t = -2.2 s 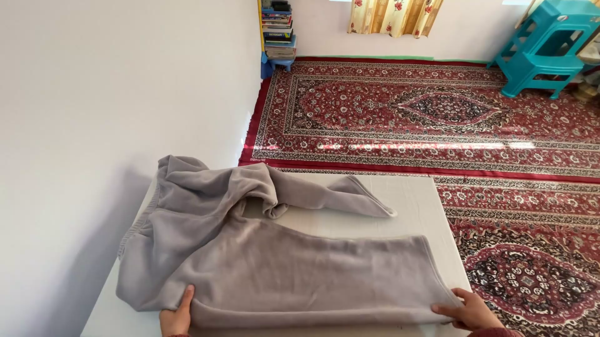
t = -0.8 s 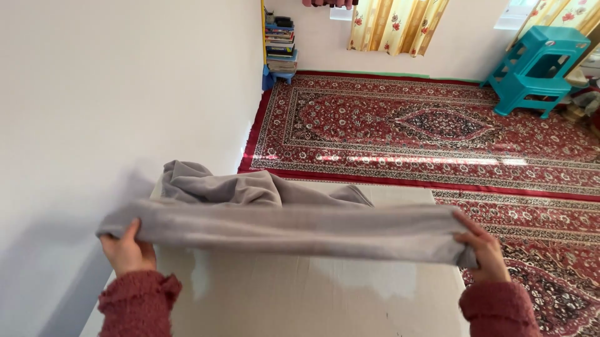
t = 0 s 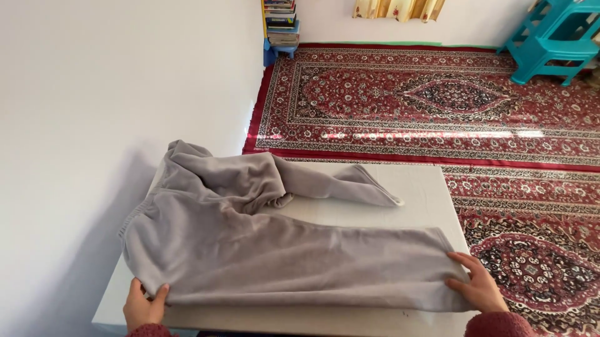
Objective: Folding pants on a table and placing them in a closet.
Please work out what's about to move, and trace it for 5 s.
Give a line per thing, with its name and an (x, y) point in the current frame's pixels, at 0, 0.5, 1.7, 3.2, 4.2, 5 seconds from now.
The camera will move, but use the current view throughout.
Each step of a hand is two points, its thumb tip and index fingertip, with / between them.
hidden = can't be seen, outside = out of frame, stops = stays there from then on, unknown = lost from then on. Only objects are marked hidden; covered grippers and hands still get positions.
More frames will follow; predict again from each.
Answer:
grey fleece pants: (267, 239) (271, 244) (268, 246) (253, 232) stops
left hand: (166, 283)/(152, 290) (258, 269)/(262, 261) (177, 207)/(166, 197) (129, 235)/(125, 245) (143, 276)/(138, 266) (207, 270)/(217, 259)
right hand: (447, 281)/(448, 254) (407, 259)/(403, 242) (283, 234)/(281, 221) (282, 239)/(282, 223) (238, 301)/(235, 294) (294, 277)/(297, 267)

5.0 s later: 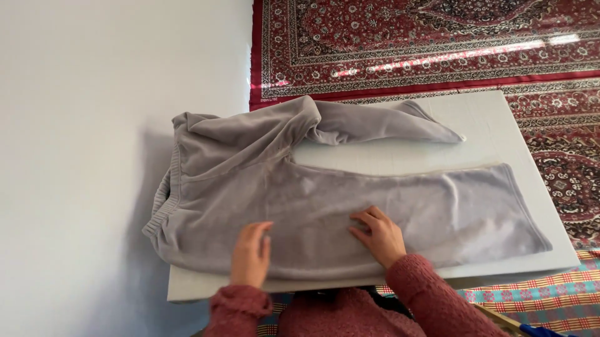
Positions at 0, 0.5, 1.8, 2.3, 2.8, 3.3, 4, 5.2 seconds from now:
grey fleece pants: (305, 192) (315, 197) (318, 195) (311, 190) stops
left hand: (264, 236)/(271, 225) (330, 258)/(294, 217) (398, 274)/(410, 271) (403, 259)/(390, 211) (397, 236)/(389, 207) (362, 223)/(353, 198) (296, 216)/(281, 193) (255, 214)/(244, 193)
right hand: (351, 230)/(352, 220) (529, 232)/(533, 239) (535, 248)/(562, 237) (457, 222)/(465, 197) (455, 220)/(463, 195) (413, 219)/(419, 194) (376, 202)/(379, 185) (335, 194)/(334, 174)

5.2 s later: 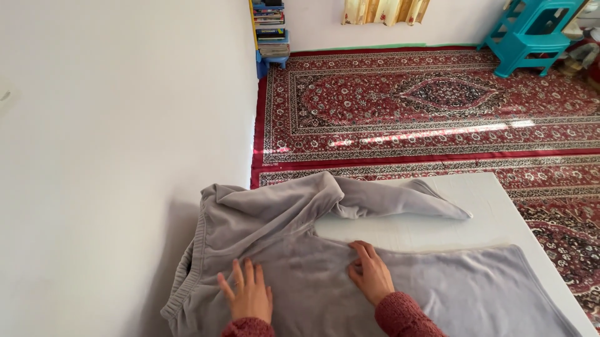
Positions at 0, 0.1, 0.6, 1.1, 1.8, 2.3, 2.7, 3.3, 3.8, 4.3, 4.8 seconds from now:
left hand: (266, 288)/(256, 265) (279, 285)/(278, 258) (321, 252)/(318, 237) (298, 229)/(308, 226) (304, 260)/(314, 252) (211, 237)/(191, 226) (210, 255)/(201, 255) (190, 264)/(164, 267) (166, 318)/(161, 298) (188, 321)/(172, 298) (304, 320)/(290, 292)
right hand: (351, 269)/(349, 247) (352, 271)/(352, 246) (362, 289)/(354, 270) (366, 289)/(360, 289) (363, 286)/(358, 286) (367, 286)/(360, 282) (368, 288)/(360, 286) (366, 289)/(359, 289) (364, 288)/(359, 288) (364, 291)/(357, 287) (391, 317)/(392, 288)

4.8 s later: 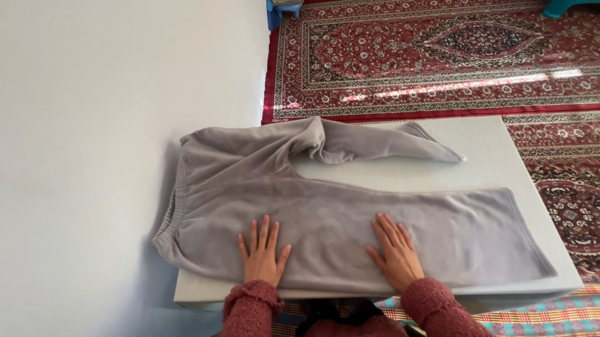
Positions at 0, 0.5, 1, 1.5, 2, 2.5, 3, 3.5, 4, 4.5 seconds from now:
grey fleece pants: (309, 206) (309, 206) (309, 206) (309, 206) (309, 206) (309, 206) (316, 211) (309, 218) (316, 221) (320, 216)
left hand: (289, 246)/(277, 222) (280, 246)/(264, 226) (398, 256)/(391, 233) (277, 243)/(260, 224) (263, 244)/(250, 228) (261, 247)/(242, 232) (265, 249)/(245, 235) (232, 217)/(232, 210) (236, 168)/(257, 145) (202, 188)/(198, 177)
right hand: (369, 247)/(373, 222) (510, 254)/(533, 237) (398, 247)/(405, 219) (494, 236)/(506, 212) (496, 236)/(510, 214) (473, 229)/(486, 210) (417, 163)/(435, 139) (495, 237)/(485, 223) (491, 238)/(498, 228) (504, 242)/(505, 243)

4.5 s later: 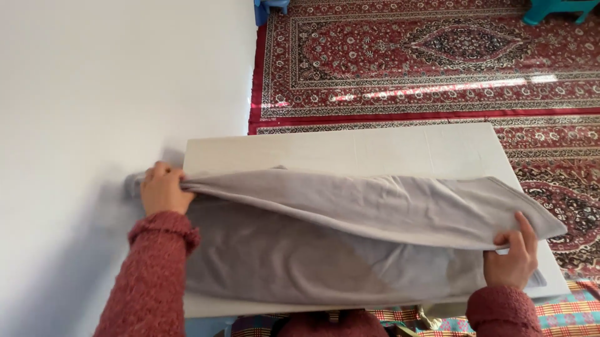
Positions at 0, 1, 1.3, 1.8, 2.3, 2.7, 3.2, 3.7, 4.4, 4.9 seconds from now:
grey fleece pants: (314, 220) (332, 231) (329, 238) (335, 241) (328, 240) (328, 241) (331, 235) (353, 198) (359, 236) (362, 236)
left hand: (190, 192)/(185, 181) (177, 227)/(156, 229) (197, 279)/(179, 269) (187, 272)/(166, 265) (157, 263)/(153, 274) (165, 254)/(140, 268) (156, 229)/(156, 228) (158, 233)/(146, 215) (172, 253)/(151, 250) (222, 200)/(213, 186)
right hand: (497, 247)/(499, 248) (498, 257)/(505, 246) (496, 279)/(498, 260) (509, 280)/(523, 265) (531, 266)/(565, 272) (523, 267)/(541, 290) (537, 260)/(551, 238) unknown

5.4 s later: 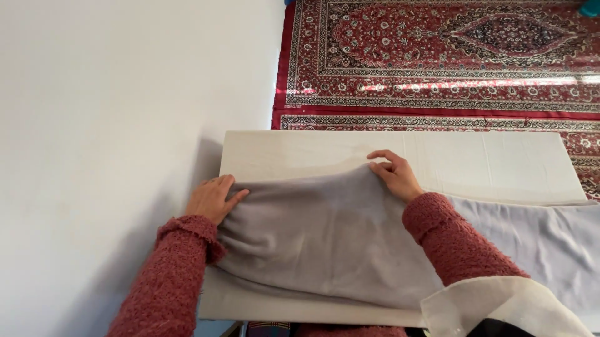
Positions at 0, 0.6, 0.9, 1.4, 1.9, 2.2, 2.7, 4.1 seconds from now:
grey fleece pants: (398, 243) (393, 242) (395, 241) (393, 241) (395, 242) (395, 242) (395, 242) (377, 232)
left hand: (246, 192)/(229, 192) (231, 233)/(220, 223) (214, 239)/(208, 241) (198, 243)/(188, 242) (321, 243)/(318, 221) (271, 236)/(258, 208) (410, 288)/(404, 252) (420, 302)/(422, 299)
right hand: (370, 168)/(368, 159) (331, 259)/(333, 243) (309, 284)/(308, 270) (316, 289)/(299, 282) (356, 254)/(358, 229) (487, 265)/(513, 244) (425, 281)/(437, 247) (546, 263)/(562, 242)

